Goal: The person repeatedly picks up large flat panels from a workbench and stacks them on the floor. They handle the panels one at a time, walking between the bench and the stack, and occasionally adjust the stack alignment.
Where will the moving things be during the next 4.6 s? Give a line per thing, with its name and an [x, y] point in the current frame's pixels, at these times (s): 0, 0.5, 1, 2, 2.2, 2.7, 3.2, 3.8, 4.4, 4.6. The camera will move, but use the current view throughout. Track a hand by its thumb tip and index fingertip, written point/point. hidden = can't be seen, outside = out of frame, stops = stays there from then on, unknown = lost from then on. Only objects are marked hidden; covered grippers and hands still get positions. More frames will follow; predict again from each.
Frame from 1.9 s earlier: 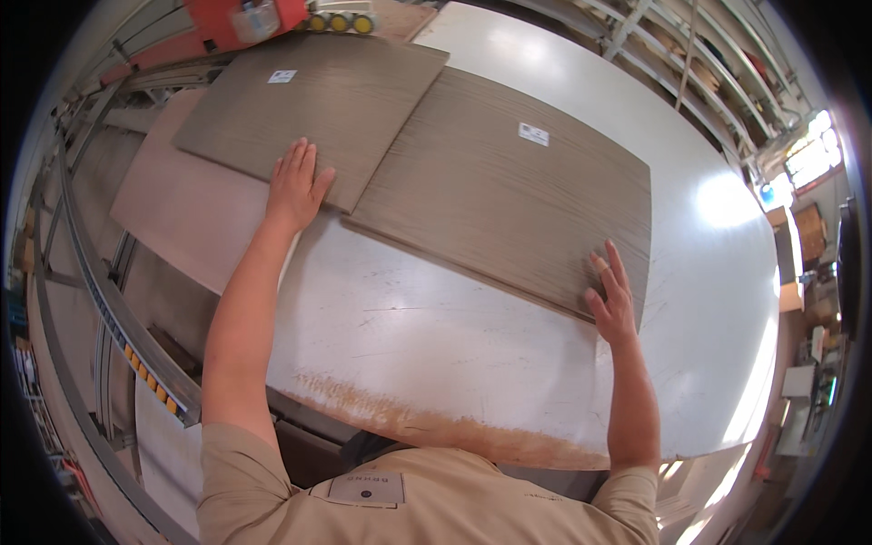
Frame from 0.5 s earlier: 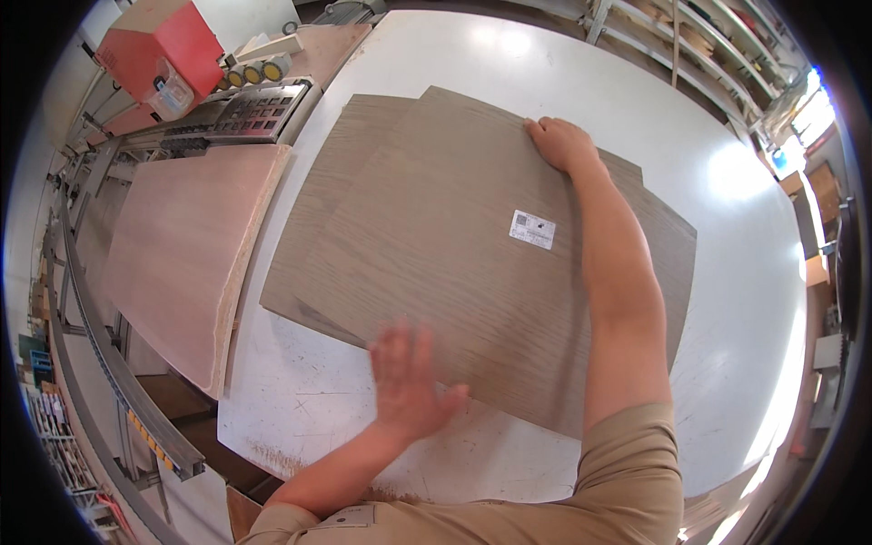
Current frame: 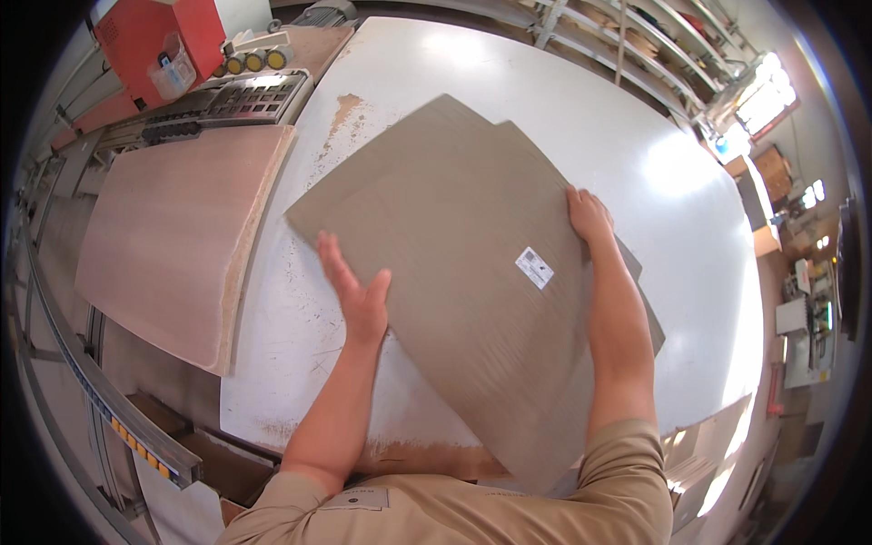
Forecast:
grey-brown wood-grain panel with label: [470, 286] [535, 379] [577, 414] [563, 375] [559, 335] [332, 387] stops
grey-brown wood-grain panel with label: hidden hidden [74, 221] [74, 221] [74, 221] [94, 207] [134, 249] [145, 403] [579, 540] [618, 488]
left hand: [388, 271]/[337, 236] [506, 220]/[490, 178] [434, 331]/[424, 282] [500, 297]/[488, 251] [327, 233]/[305, 201] [273, 245]/[250, 216] [241, 327]/[263, 310] [259, 371]/[266, 331] [491, 428]/[503, 396] [498, 389]/[506, 357]
right hand: [568, 190]/[575, 195] [644, 330]/[656, 337] [625, 336]/[654, 322] [660, 292]/[676, 281] [656, 290]/[679, 275] [385, 179]/[383, 179] [388, 245]/[371, 236] [482, 446]/[462, 388] outside/[557, 510] [562, 512]/[562, 479]

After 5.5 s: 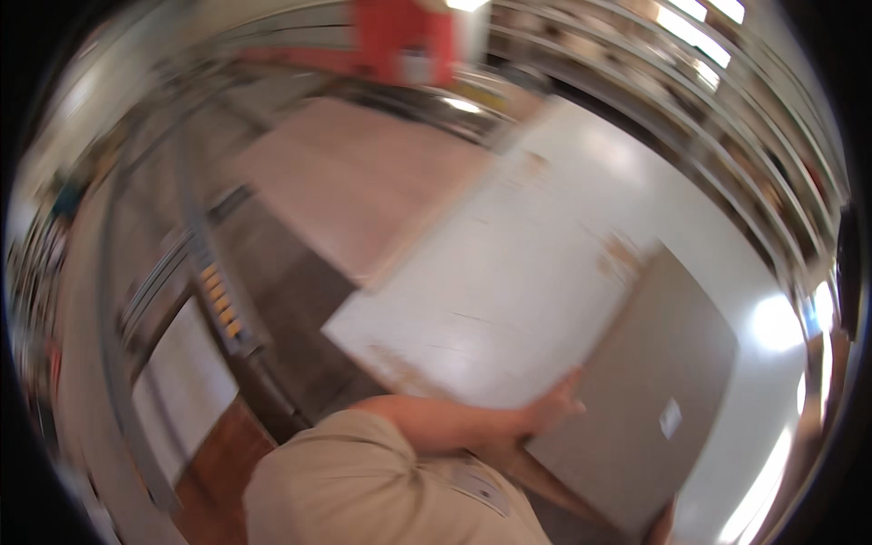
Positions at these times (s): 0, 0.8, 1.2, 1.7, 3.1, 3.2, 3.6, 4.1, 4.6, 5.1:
grey-brown wood-grain panel with label: [647, 402] [629, 388] [636, 353] [636, 353] [636, 353] [636, 353] [636, 353] hidden hidden hidden
grey-brown wood-grain panel with label: hidden [248, 115] [248, 115] [307, 113] [489, 263] [515, 295] [625, 424] [644, 407] [637, 408] [645, 401]
left hand: [579, 417]/[580, 379] [545, 351]/[539, 316] [394, 201]/[371, 183] [402, 161]/[389, 145] [385, 271]/[398, 256] [411, 287]/[427, 269] [563, 372]/[570, 370] [572, 362]/[573, 321] [550, 390]/[556, 367] [563, 354]/[570, 348]
right hand: [665, 501]/[667, 494] [671, 469]/[678, 467] [688, 429]/[700, 426] [621, 309]/[629, 290] [486, 389]/[499, 361] [499, 427]/[518, 396] [546, 535]/[561, 504] outside [666, 496]/[677, 481] [664, 492]/[665, 474]

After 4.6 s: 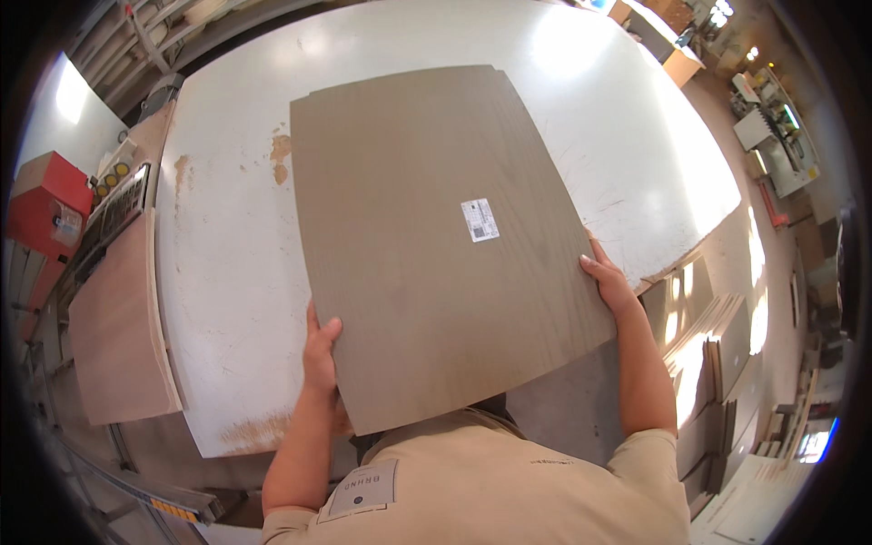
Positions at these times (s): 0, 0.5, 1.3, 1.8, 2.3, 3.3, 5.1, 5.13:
grey-brown wood-grain panel with label: [436, 238] [442, 221] [554, 416] [531, 406] [647, 415] [710, 387] [738, 356] [736, 351]
left hand: [333, 323]/[331, 291] [315, 282]/[327, 263] [446, 468]/[448, 457] [476, 479]/[457, 453] [591, 451]/[580, 433] [698, 349]/[686, 353] [722, 349]/[713, 335] [722, 347]/[715, 332]
right hand: [583, 260]/[582, 233] [576, 261]/[561, 239] [634, 437]/[610, 431] [605, 407]/[585, 402] [652, 459]/[640, 454] [702, 434]/[692, 427] [719, 401]/[726, 396] [719, 398]/[726, 394]

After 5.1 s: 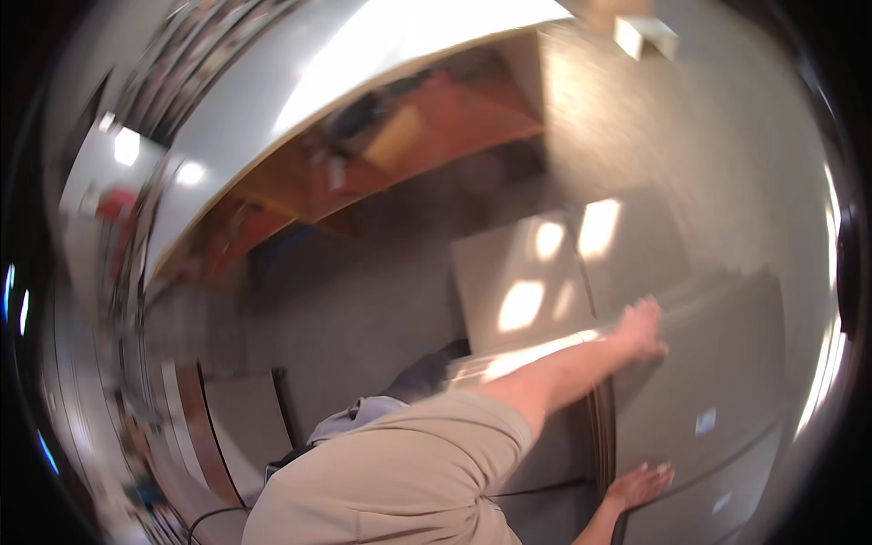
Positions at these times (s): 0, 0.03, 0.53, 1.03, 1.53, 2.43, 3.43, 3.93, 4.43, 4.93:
grey-brown wood-grain panel with label: hidden hidden hidden hidden [116, 276] [116, 276] [120, 249] [118, 246] [114, 258] [114, 258]
left hand: [657, 358]/[650, 321] [653, 353]/[650, 315] [324, 378]/[326, 378] [303, 368]/[309, 368] [304, 389]/[309, 392] [187, 335]/[185, 334] [167, 283]/[161, 286] stops
right hand: [643, 469]/[666, 467] [649, 463]/[671, 461] [553, 349]/[565, 326] [343, 257]/[338, 237] [240, 252]/[231, 245] [174, 256]/[166, 249] [166, 225]/[164, 218] [187, 195]/[187, 188] [189, 192]/[190, 184] [196, 189]/[190, 183]

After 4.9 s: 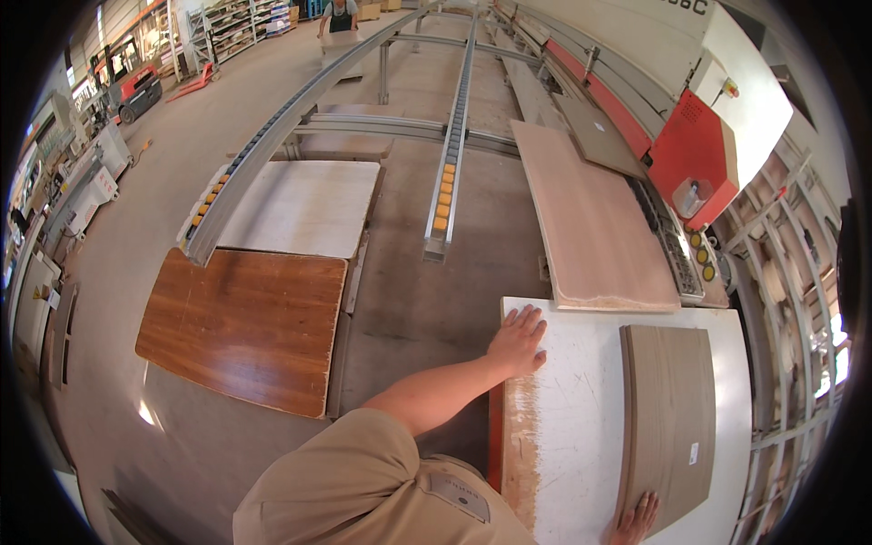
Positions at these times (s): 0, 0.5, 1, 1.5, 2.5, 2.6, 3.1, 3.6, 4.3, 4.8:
grey-brown wood-grain panel with label: [597, 136] [597, 136] [597, 136] [597, 136] [654, 277] [655, 293] [668, 371] [670, 417] [634, 517] outside
left hand: [542, 352]/[541, 322] [544, 353]/[542, 322] [545, 353]/[544, 322] [543, 355]/[541, 324] [541, 356]/[541, 324] [541, 355]/[541, 324] [534, 349]/[537, 319] [519, 345]/[526, 316] [513, 479]/[517, 436] [391, 466]/[397, 469]
right hand: [624, 511]/[645, 492] [629, 509]/[647, 490] [633, 510]/[648, 492] [640, 512]/[652, 496] [642, 340]/[660, 326] [647, 371]/[664, 355] unknown

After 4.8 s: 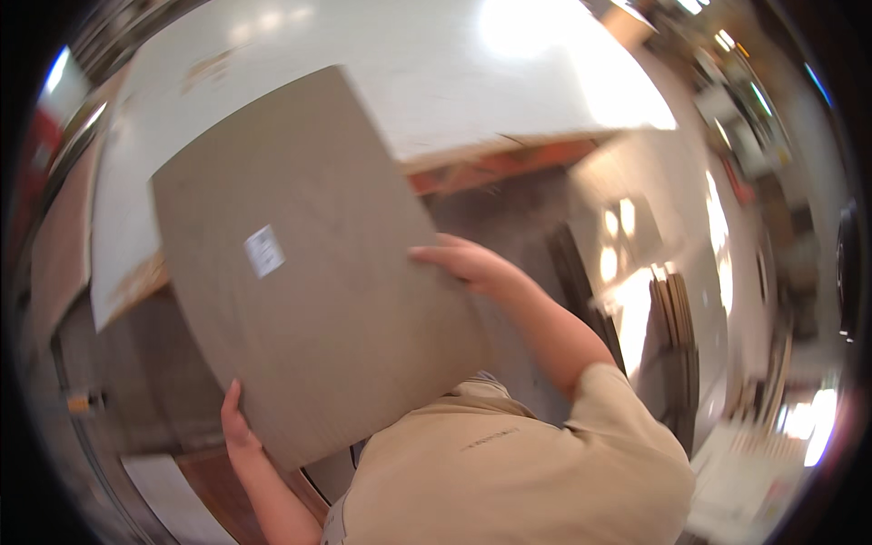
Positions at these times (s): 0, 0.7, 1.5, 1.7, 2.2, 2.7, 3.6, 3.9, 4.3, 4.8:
grey-brown wood-grain panel with label: [311, 266] [527, 312] [679, 371] [692, 377] [732, 368] [728, 363] [721, 363] [716, 391] [720, 425] [701, 454]
left hand: [233, 382]/[251, 366] [371, 361]/[365, 351] [653, 331]/[644, 321] [681, 344]/[671, 339] [710, 331]/[704, 334] [690, 332]/[687, 321] [668, 334]/[662, 326] [666, 353]/[658, 351] [683, 392]/[674, 389] [678, 432]/[674, 431]
right hand: [414, 254]/[412, 252] [563, 339]/[548, 332] [649, 422]/[636, 420] [670, 423]/[657, 422] [716, 388]/[707, 390] [699, 388]/[702, 393] [684, 393]/[681, 403] [669, 439]/[666, 431] [681, 415]/[677, 411] [667, 457]/[665, 455]

